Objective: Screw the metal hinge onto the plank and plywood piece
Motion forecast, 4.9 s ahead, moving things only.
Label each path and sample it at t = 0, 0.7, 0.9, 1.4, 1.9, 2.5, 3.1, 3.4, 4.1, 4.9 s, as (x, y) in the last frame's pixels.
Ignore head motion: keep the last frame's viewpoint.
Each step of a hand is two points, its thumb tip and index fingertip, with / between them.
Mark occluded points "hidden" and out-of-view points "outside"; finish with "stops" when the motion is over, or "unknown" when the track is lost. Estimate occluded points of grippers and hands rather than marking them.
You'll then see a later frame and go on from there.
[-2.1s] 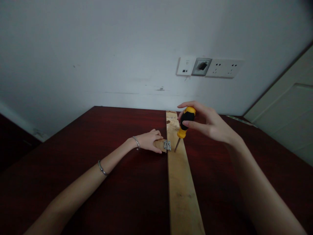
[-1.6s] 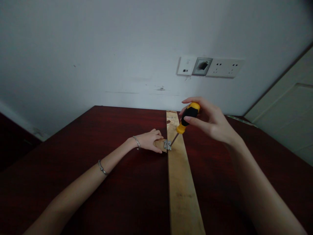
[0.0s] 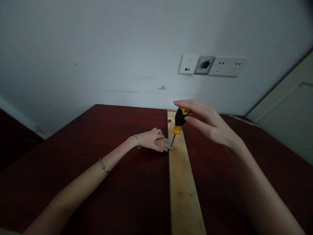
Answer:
right hand: (185, 119)/(175, 108) (189, 121)/(175, 112) (183, 122)/(177, 113) (186, 119)/(179, 113) (179, 124)/(175, 121) (177, 126)/(174, 117) (180, 127)/(177, 107) (179, 127)/(176, 106) (182, 126)/(175, 113) (184, 126)/(175, 107)

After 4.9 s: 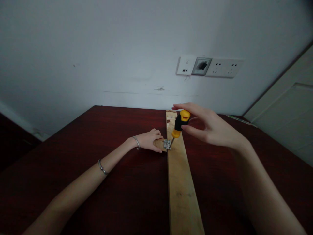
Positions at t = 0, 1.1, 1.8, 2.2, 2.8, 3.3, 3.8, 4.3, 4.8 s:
right hand: (182, 127)/(173, 108) (186, 124)/(176, 108) (177, 126)/(172, 105) (181, 123)/(171, 106) (177, 124)/(179, 110) (181, 120)/(176, 109) (183, 121)/(172, 108) (176, 123)/(176, 113) (175, 125)/(171, 112)

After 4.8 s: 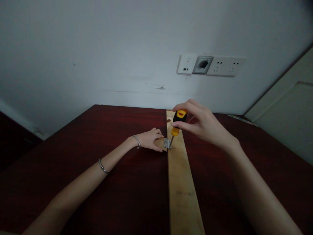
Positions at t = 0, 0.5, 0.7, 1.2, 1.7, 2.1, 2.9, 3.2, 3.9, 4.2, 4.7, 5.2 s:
right hand: (175, 124)/(172, 111) (178, 120)/(175, 108) (179, 120)/(176, 108) (178, 121)/(174, 108) (177, 120)/(173, 111) (177, 118)/(174, 111) (179, 123)/(179, 106) (182, 122)/(179, 107) (182, 123)/(178, 108) (181, 121)/(178, 111) (176, 121)/(176, 111) (175, 122)/(171, 108)

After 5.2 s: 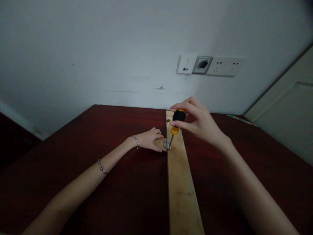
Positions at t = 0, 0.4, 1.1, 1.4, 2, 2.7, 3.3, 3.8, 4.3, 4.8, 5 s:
right hand: (174, 122)/(170, 109) (177, 120)/(172, 107) (173, 124)/(171, 109) (177, 122)/(174, 113) (179, 121)/(175, 108) (173, 126)/(169, 111) (172, 121)/(172, 112) (178, 117)/(177, 109) (179, 115)/(171, 105) (176, 118)/(174, 107) (179, 118)/(173, 105)

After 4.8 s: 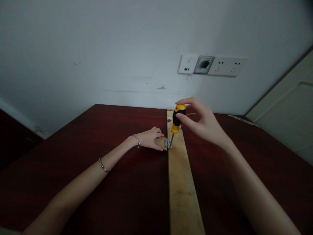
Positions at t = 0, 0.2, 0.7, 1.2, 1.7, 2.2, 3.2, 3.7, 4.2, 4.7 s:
yellow and black screwdriver: (177, 121) (177, 120) (179, 120) (181, 121) (183, 122) (188, 117) (183, 116) stops
right hand: (178, 118)/(176, 106) (181, 118)/(175, 104) (180, 118)/(178, 105) (176, 124)/(175, 109) (179, 125)/(178, 111) (183, 119)/(184, 105) (179, 115)/(183, 104) stops

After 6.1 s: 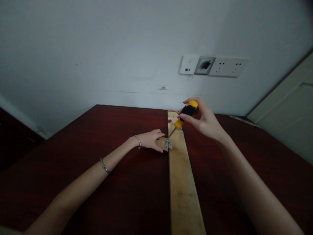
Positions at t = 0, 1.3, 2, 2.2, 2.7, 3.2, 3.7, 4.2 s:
yellow and black screwdriver: (184, 116) (177, 116) (178, 116) (180, 117) (175, 117) (176, 117) (178, 117) (181, 117)
left hand: (163, 154)/(166, 138) (162, 152)/(167, 132) (163, 152)/(168, 132) (163, 152)/(167, 132) (163, 152)/(165, 139) stops
right hand: (180, 116)/(184, 105) (182, 111)/(181, 100) (183, 110)/(183, 104) (185, 111)/(182, 101) (179, 118)/(178, 101) (174, 119)/(181, 103) (176, 117)/(183, 103) (180, 114)/(186, 102)

